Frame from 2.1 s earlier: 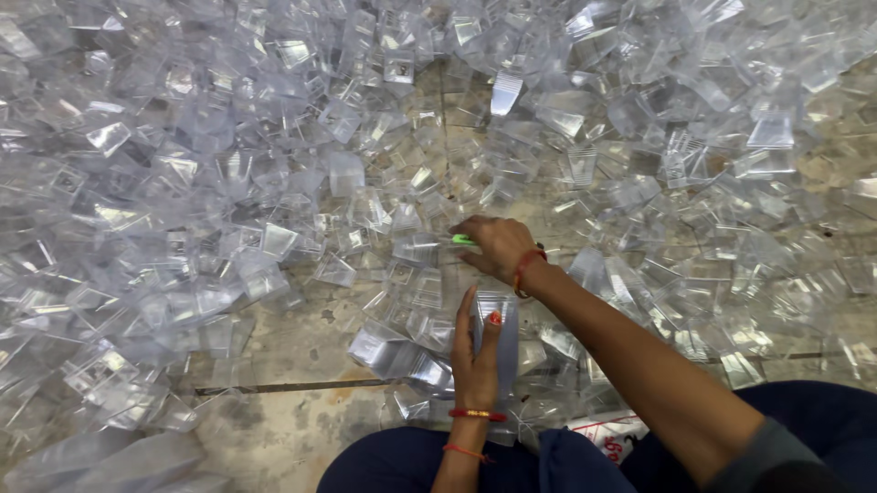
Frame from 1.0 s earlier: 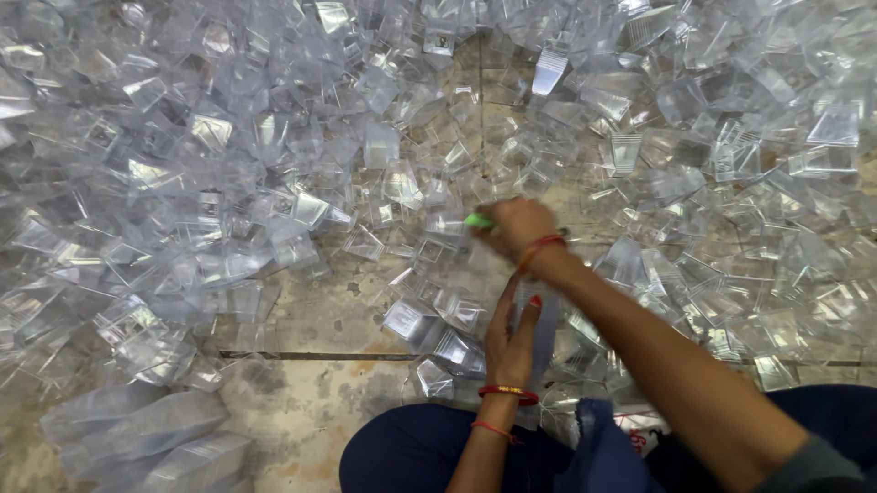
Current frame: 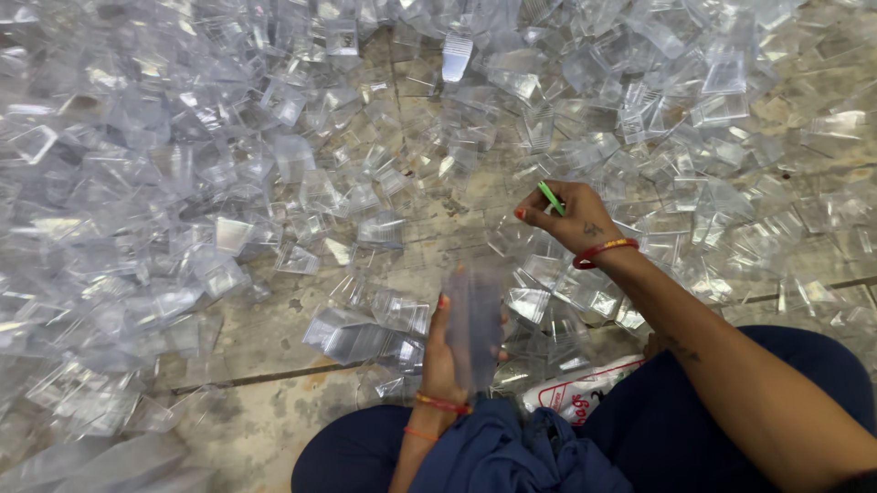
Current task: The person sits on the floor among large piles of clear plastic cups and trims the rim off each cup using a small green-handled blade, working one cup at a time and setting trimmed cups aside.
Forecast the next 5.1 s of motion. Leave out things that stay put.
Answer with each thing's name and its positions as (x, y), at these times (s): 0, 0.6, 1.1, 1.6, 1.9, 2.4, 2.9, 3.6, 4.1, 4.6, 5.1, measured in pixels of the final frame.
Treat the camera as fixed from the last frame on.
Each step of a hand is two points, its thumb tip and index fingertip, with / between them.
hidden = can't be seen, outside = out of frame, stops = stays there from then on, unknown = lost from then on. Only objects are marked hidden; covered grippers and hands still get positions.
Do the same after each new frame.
green-handled blade: (551, 199) (574, 243) (619, 231) (624, 255) (626, 258) (622, 263) (608, 263) (602, 248) (604, 271) (604, 285) (559, 361)
stack of clear plastic cups: (474, 329) (472, 480) outside outside outside stops
stack of clear plastic cups: hidden hidden (135, 470) (135, 470) (135, 470) (119, 486) outside outside outside outside outside
left hand: (443, 298)/(467, 272) (401, 433)/(431, 368) outside outside outside (222, 459)/(198, 425) outside/(159, 483) (107, 470)/(114, 468) outside/(145, 478) (505, 420)/(495, 381) (519, 376)/(510, 341)
right hand: (520, 217)/(528, 216) (566, 254)/(558, 235) (582, 231)/(587, 226) (602, 262)/(602, 251) (604, 264)/(610, 254) (599, 268)/(602, 259) (587, 267)/(584, 257) (581, 252)/(580, 250) (585, 280)/(590, 259) (592, 295)/(594, 276) (569, 376)/(557, 353)

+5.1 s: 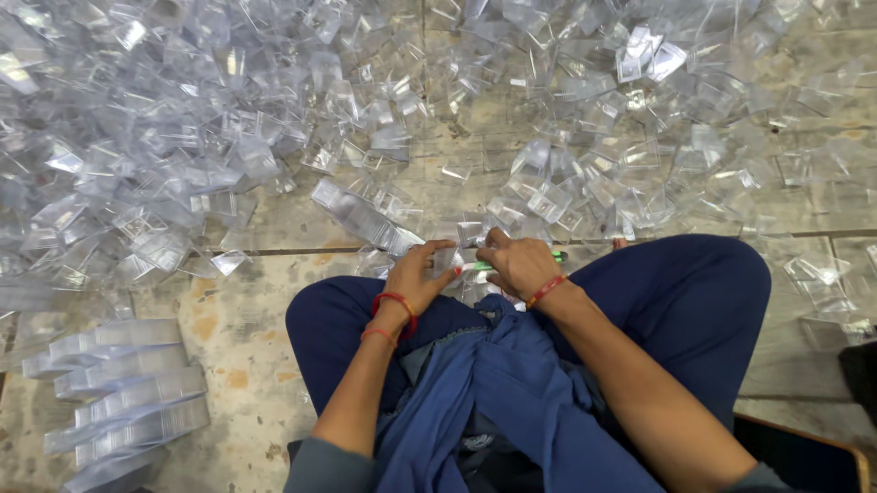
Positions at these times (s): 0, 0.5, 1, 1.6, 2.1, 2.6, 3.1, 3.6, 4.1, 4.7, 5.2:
green-handled blade: (485, 266) (493, 257) (520, 207) (496, 217) (486, 221) (485, 221) (475, 236) (451, 227) (512, 183) (513, 192) (507, 189)
stack of clear plastic cups: (444, 260) (446, 264) (454, 253) (450, 261) (452, 245) (447, 247) (440, 256) (393, 248) (417, 248) (437, 249) (439, 240)
left hand: (452, 274)/(449, 244) (458, 276)/(454, 255) (443, 252)/(458, 235) (469, 275)/(463, 244) (469, 261)/(462, 237) (440, 244)/(455, 234) (440, 238)/(450, 220) (366, 232)/(388, 227) (407, 225)/(415, 218) (443, 232)/(444, 225) (446, 226)/(444, 219)
right hand: (491, 279)/(484, 258) (485, 274)/(486, 254) (494, 206)/(493, 207) (475, 216)/(471, 217) (465, 222)/(465, 226) (460, 222)/(462, 223) (458, 232)/(458, 242) (439, 238)/(442, 222) (477, 200)/(478, 192) (480, 207)/(479, 200) (478, 200)/(473, 193)

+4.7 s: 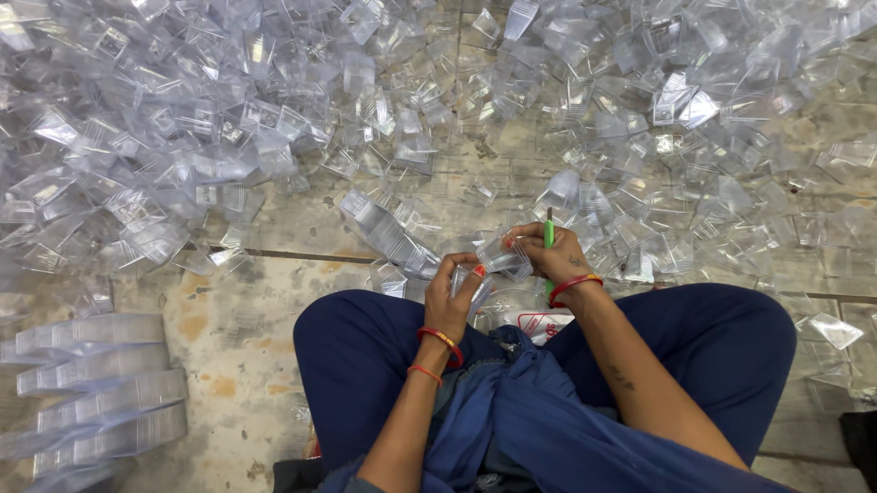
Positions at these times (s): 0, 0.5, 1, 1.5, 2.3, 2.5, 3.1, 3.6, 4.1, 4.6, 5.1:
green-handled blade: (548, 233) (542, 228) (517, 215) (551, 193) (536, 206) (534, 205) (534, 206) (533, 206) (529, 205) (531, 209) (572, 154)
stack of clear plastic cups: (470, 285) (472, 275) (466, 245) (492, 228) (491, 223) (492, 222) (491, 221) (491, 221) (489, 220) (491, 219) (449, 207)
clear plastic cup: (499, 255) (495, 247) (484, 228) (513, 179) (506, 184) (505, 186) (503, 189) (502, 189) (501, 191) (500, 193) hidden
left hand: (480, 270)/(478, 260) (482, 262)/(477, 253) (475, 230)/(467, 224) (485, 221)/(491, 198) (470, 210)/(489, 194) (470, 211)/(488, 196) (471, 208)/(488, 196) (472, 200)/(490, 200) (482, 202)/(489, 200) (484, 200)/(490, 193) (426, 186)/(445, 173)
right hand: (514, 244)/(512, 236) (510, 236)/(505, 228) (492, 218)/(488, 205) (528, 170)/(518, 162) (505, 182)/(502, 172) (505, 183)/(501, 171) (502, 183)/(499, 173) (503, 185)/(498, 173) (505, 192)/(495, 172) (508, 187)/(497, 179) (545, 155)/(545, 145)

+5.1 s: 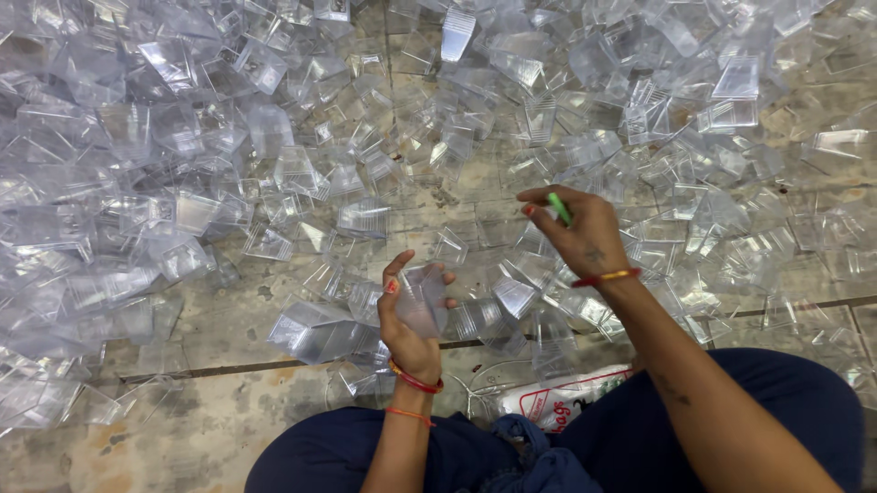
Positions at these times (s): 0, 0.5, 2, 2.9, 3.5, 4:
green-handled blade: (559, 208) (494, 255) (546, 315) (571, 351) (562, 271) (468, 322)
stack of clear plastic cups: (422, 299) (465, 296) (453, 363) (458, 354) (457, 357) (418, 369)
left hand: (390, 281)/(410, 253) (455, 275)/(447, 249) (457, 339)/(449, 328) (469, 340)/(452, 310) (458, 332)/(441, 302) (406, 350)/(385, 325)
right hand: (528, 213)/(524, 198) (474, 257)/(481, 266) (520, 337)/(512, 326) (551, 381)/(580, 350) (531, 273)/(517, 274) (449, 328)/(441, 295)

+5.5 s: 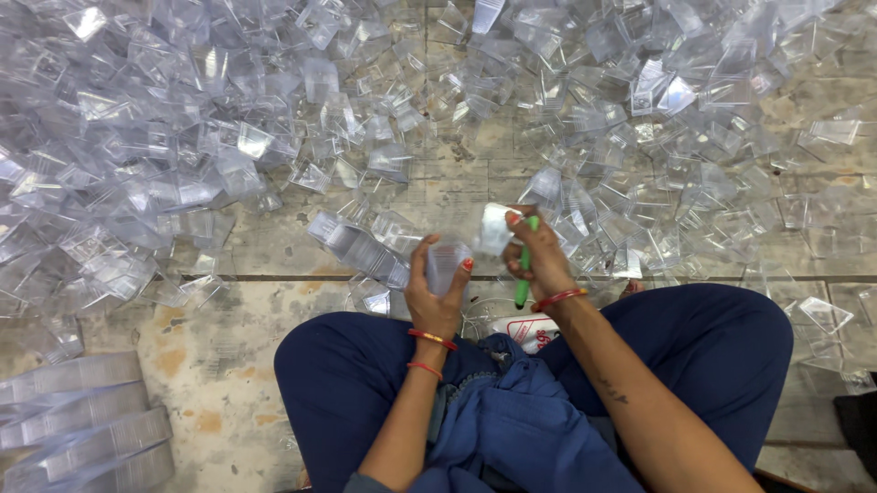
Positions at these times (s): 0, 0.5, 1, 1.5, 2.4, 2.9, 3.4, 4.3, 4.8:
green-handled blade: (526, 257) (558, 214) (533, 240) (547, 225) (544, 238) (518, 227) (569, 219) (548, 232) (585, 213)
stack of clear plastic cups: (447, 271) (456, 269) (447, 273) (454, 273) (456, 275) (467, 271) (441, 269) (462, 283) (477, 286)
clear plastic cup: (497, 227) (516, 276) (516, 276) (516, 276) (516, 276) (516, 276) (516, 276) (517, 259) hidden
clear plastic cup: hidden hidden (504, 229) (494, 221) (489, 228) (474, 243) hidden hidden hidden
left hand: (470, 261)/(436, 234) (463, 257)/(441, 227) (456, 253)/(432, 226) (466, 262)/(440, 230) (469, 265)/(443, 229) (478, 266)/(451, 228) (439, 251)/(420, 230) (454, 256)/(452, 234) (482, 269)/(474, 238)
right hand: (510, 217)/(506, 214) (524, 213)/(528, 198) (503, 244)/(534, 247) (512, 226)/(511, 221) (518, 219)/(504, 213) (496, 229)/(484, 227) (538, 228)/(561, 226) (525, 246)/(534, 236) (545, 220)/(544, 208)

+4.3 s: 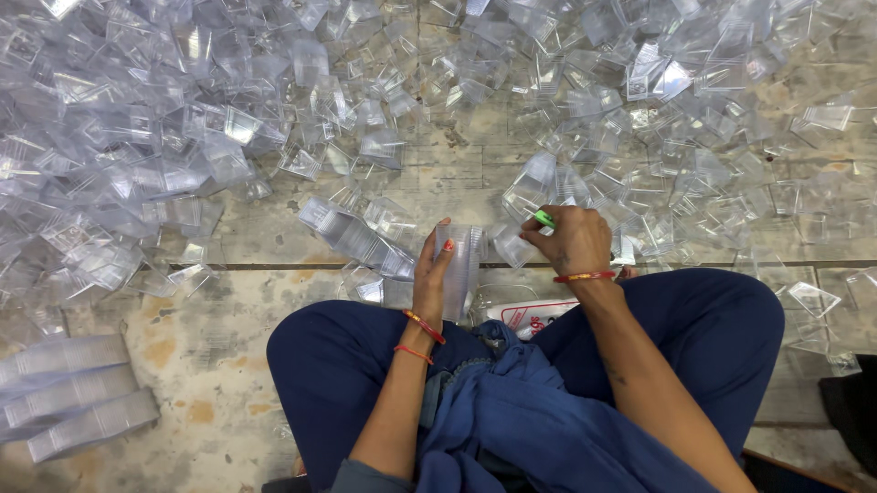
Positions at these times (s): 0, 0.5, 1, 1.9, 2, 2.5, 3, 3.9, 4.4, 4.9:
green-handled blade: (544, 219) (581, 200) (543, 220) (546, 223) (547, 223) (527, 242) (506, 261) (508, 265) (539, 225) (538, 219)
stack of clear plastic cups: (458, 271) (473, 274) (488, 285) (464, 284) (463, 286) (456, 288) (455, 290) (454, 287) (363, 318) (221, 447)
left hand: (450, 244)/(448, 221) (478, 257)/(470, 225) (504, 290)/(499, 245) (448, 259)/(463, 233) (441, 256)/(464, 238) (430, 255)/(464, 257) (430, 256)/(466, 246) (431, 253)/(461, 241) (313, 310)/(344, 269) (178, 461)/(197, 432)
right hand: (521, 234)/(530, 223) (541, 207)/(540, 195) (516, 244)/(506, 234) (536, 204)/(528, 217) (525, 217)/(525, 226) (504, 237)/(506, 257) (480, 271)/(498, 273) (484, 262)/(515, 284) (515, 220)/(523, 223) (513, 231)/(530, 220)

